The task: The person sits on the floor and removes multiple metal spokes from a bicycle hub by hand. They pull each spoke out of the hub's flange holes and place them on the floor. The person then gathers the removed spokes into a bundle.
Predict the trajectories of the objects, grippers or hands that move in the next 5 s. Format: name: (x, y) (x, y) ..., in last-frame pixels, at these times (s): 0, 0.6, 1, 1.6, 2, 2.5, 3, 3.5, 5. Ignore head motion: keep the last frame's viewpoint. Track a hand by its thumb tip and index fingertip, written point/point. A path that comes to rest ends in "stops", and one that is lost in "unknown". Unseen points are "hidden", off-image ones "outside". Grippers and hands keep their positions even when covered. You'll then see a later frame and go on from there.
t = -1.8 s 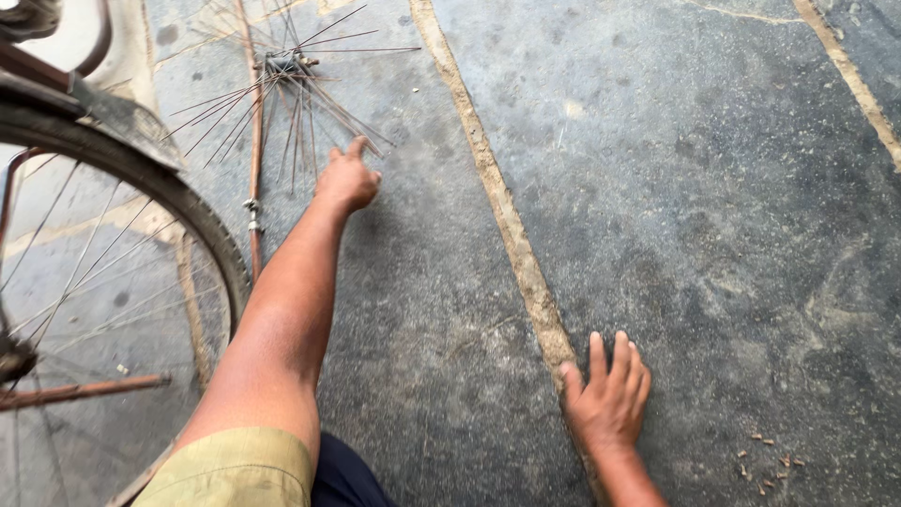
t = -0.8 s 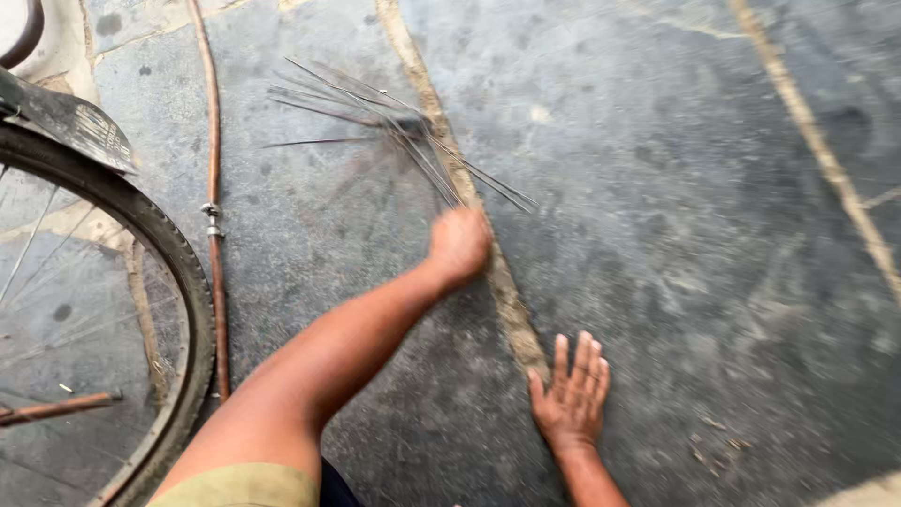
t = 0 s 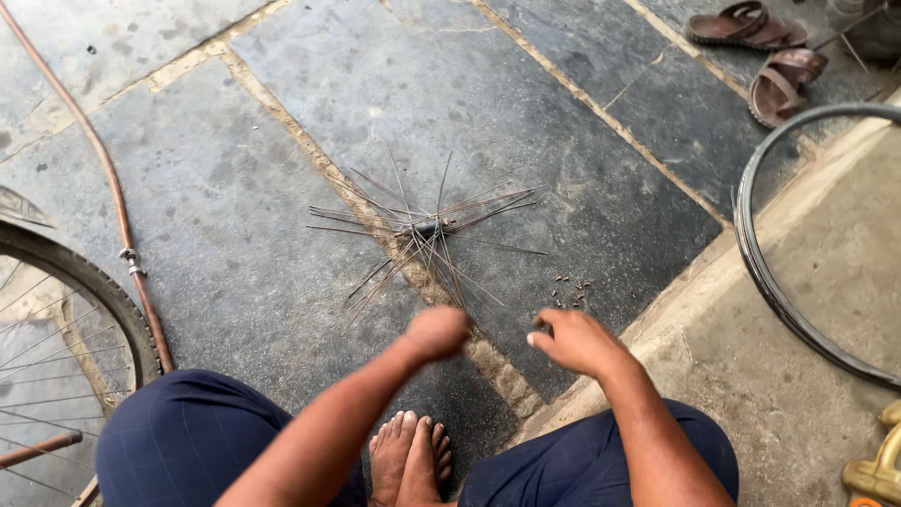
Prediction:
bicycle hub with spokes: (427, 228) (462, 218) (455, 222) (467, 240) (504, 321) (542, 359) (562, 365) (555, 375) (560, 367)
left hand: (464, 337)/(459, 338) (465, 224)/(467, 201) (460, 236)/(468, 214) (478, 267)/(470, 213) (520, 344)/(503, 304) (562, 421)/(547, 373) (547, 421)/(549, 358) (554, 429)/(546, 351) (558, 401)/(562, 371)
right hand: (528, 336)/(538, 324) (718, 399)/(703, 376) (752, 407)/(738, 387) (842, 431)/(829, 400) outside/(819, 486) (593, 350)/(595, 363) (600, 345)/(597, 350) (589, 388)/(581, 380) (570, 397)/(594, 394)

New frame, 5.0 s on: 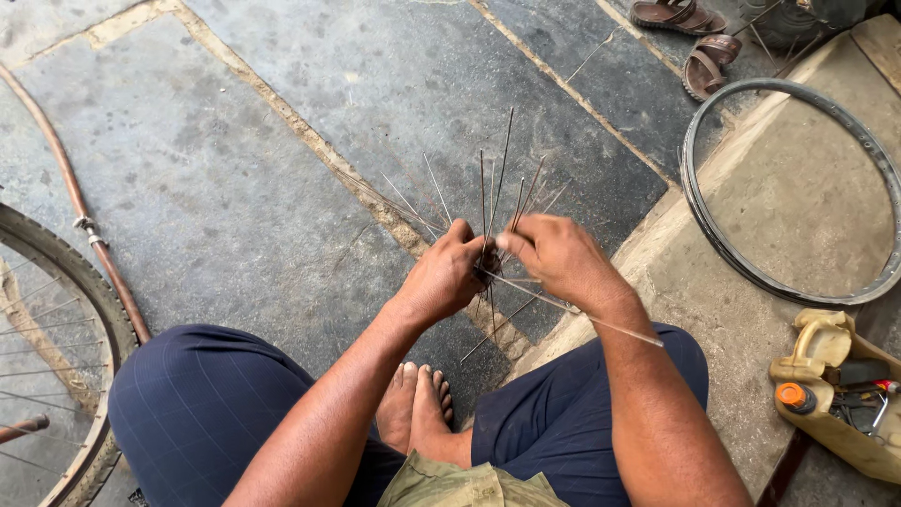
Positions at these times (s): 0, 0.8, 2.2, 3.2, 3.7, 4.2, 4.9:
bicycle hub with spokes: (487, 261) (466, 250) (501, 264) (492, 266) stops
left hand: (492, 267)/(491, 245) (471, 262)/(465, 223) (482, 264)/(497, 232) (468, 267)/(479, 243) (466, 267)/(476, 243) (485, 289)/(480, 248) (480, 276)/(482, 251)
right hand: (501, 237)/(514, 244) (489, 276)/(492, 272) (510, 250)/(516, 244) (523, 288)/(521, 278) (533, 311)/(534, 311) (509, 280)/(509, 256) (503, 282)/(509, 282)

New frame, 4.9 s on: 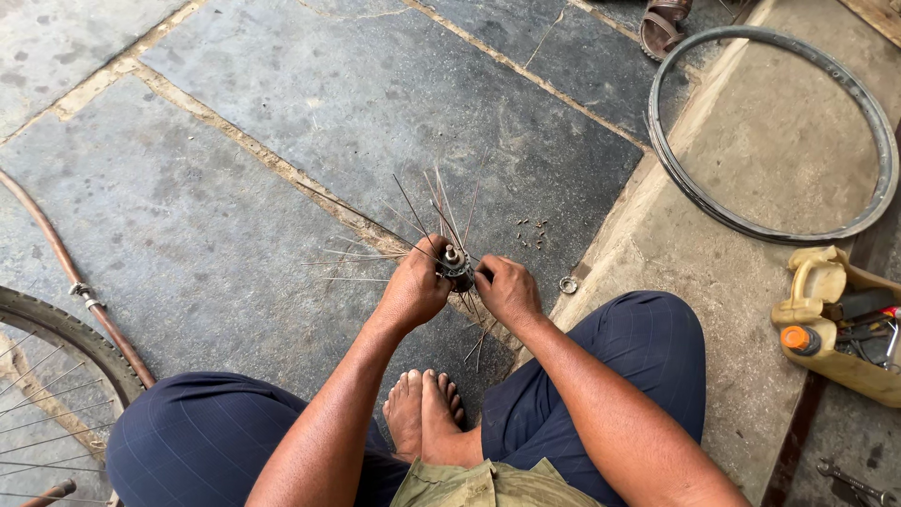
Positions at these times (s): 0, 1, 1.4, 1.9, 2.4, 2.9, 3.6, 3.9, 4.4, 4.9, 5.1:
left hand: (448, 275)/(445, 249) (446, 284)/(451, 256) (449, 280)/(448, 252) (456, 279)/(451, 254) (440, 279)/(456, 253) (447, 283)/(462, 257) (440, 279)/(452, 254) (437, 276)/(452, 248) (435, 275)/(447, 244) (447, 283)/(456, 255) (456, 291)/(459, 255)
right hand: (477, 276)/(484, 274) (487, 257)/(485, 255) (479, 278)/(477, 272) (464, 261)/(467, 253) (529, 187)/(531, 186) (476, 261)/(483, 272) (467, 251)/(476, 251) (491, 275)/(492, 263) (493, 257)/(492, 239) (471, 276)/(467, 258) (467, 256)/(470, 253)

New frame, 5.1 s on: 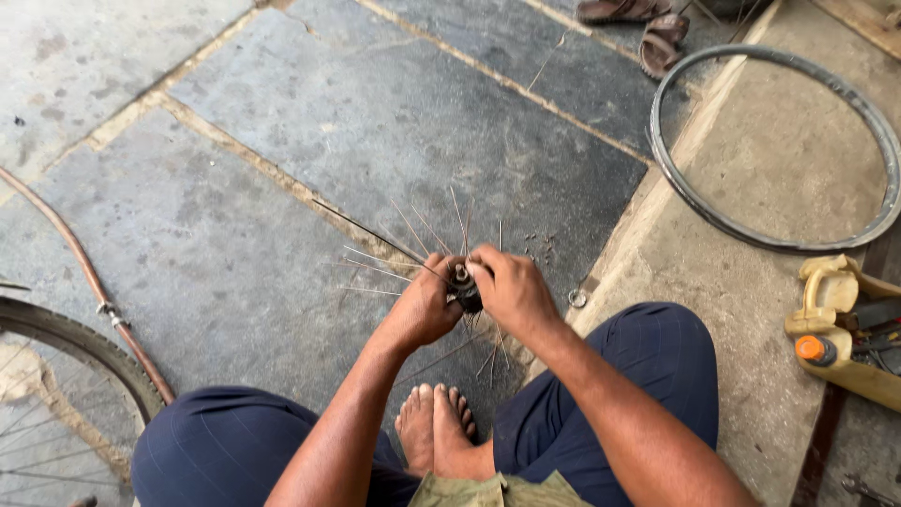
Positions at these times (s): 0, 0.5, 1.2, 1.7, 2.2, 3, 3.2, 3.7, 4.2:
bicycle hub with spokes: (463, 284) (455, 278) (446, 279) (444, 283) (440, 278) (429, 274) (430, 274) (440, 268) (444, 267)
thin metal spoke: (469, 232) (530, 196) (510, 254) stops
left hand: (461, 300)/(464, 264) (448, 288)/(447, 257) (439, 290)/(439, 259) (439, 291)/(438, 265) (432, 285)/(433, 259) (413, 281)/(422, 252) (419, 278)/(425, 251) (427, 276)/(427, 246) (436, 275)/(431, 252)
right hand: (471, 265)/(474, 262) (532, 186)/(531, 188) (461, 289)/(459, 276) (455, 284)/(458, 279) (463, 279)/(463, 274) (505, 237)/(508, 235) (480, 292)/(481, 260) (455, 283)/(463, 280) (452, 281)/(462, 278)

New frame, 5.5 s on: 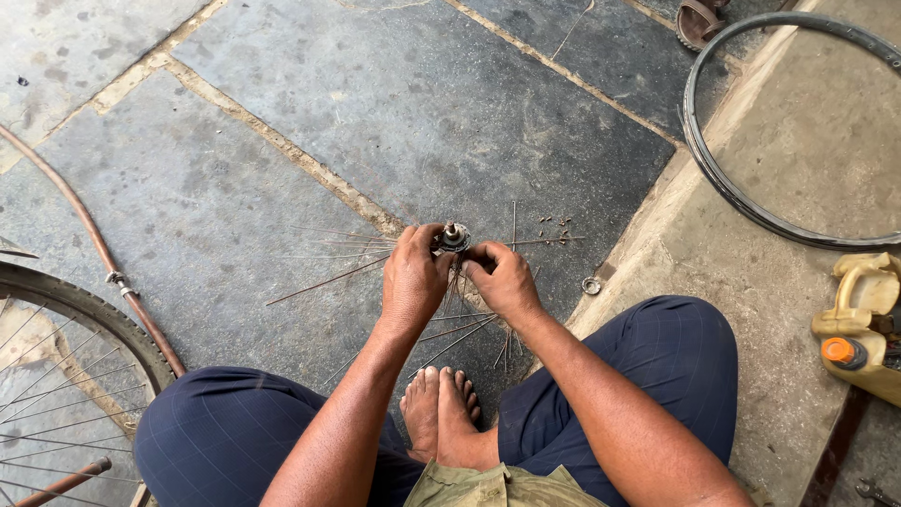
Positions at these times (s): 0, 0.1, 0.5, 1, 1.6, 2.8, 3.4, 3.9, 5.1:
bicycle hub with spokes: (452, 241) (452, 241) (452, 240) (446, 242) (449, 246) (401, 228) (396, 229) (405, 225) (462, 248)
left hand: (451, 257)/(439, 232) (451, 256)/(440, 231) (452, 253)/(439, 230) (447, 256)/(433, 231) (450, 258)/(438, 233) (408, 248)/(398, 200) (407, 239)/(382, 213) (436, 236)/(398, 210) (466, 266)/(454, 233)
right hand: (464, 265)/(467, 261) (458, 268)/(468, 266) (460, 265)/(466, 265) (469, 275)/(473, 271) (458, 293)/(464, 304) (460, 312)/(457, 330) (449, 316)/(435, 320) (458, 329)/(448, 320) (469, 250)/(477, 225)

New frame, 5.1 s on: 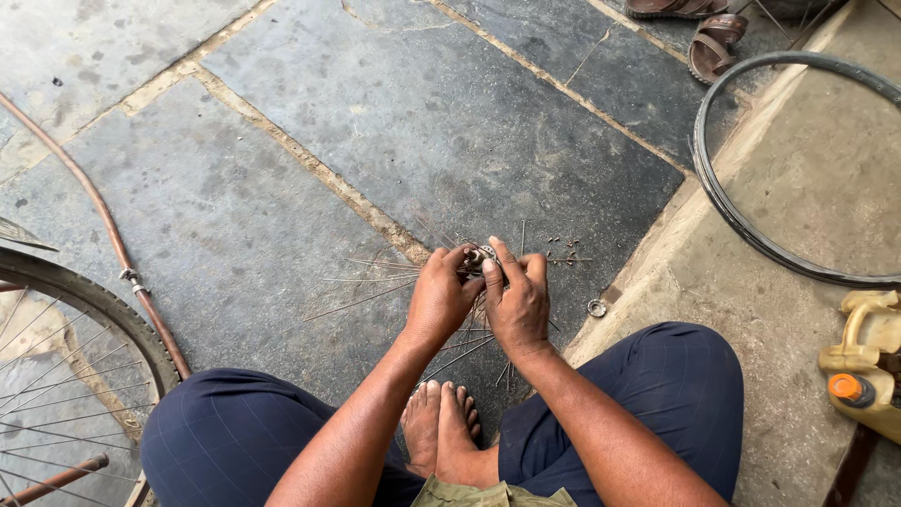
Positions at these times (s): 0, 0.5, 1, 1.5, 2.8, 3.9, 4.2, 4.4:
bicycle hub with spokes: (479, 262) (485, 274) (487, 272) (482, 264) (494, 262) (494, 269) (497, 258) (496, 255)
thin metal spoke: (491, 259) (488, 217) (618, 55) hidden hidden hidden hidden hidden
left hand: (482, 280)/(472, 247) (492, 288)/(486, 253) (482, 278)/(484, 246) (462, 265)/(470, 228) (473, 266)/(472, 300) (500, 249)/(495, 218) (487, 256)/(496, 208) (448, 244)/(451, 230)
right hand: (486, 264)/(495, 240) (488, 218)/(483, 215) (604, 72)/(584, 91) (498, 291)/(497, 241) (485, 278)/(491, 244) (470, 286)/(480, 270) (473, 274)/(484, 245) (481, 269)/(490, 231)

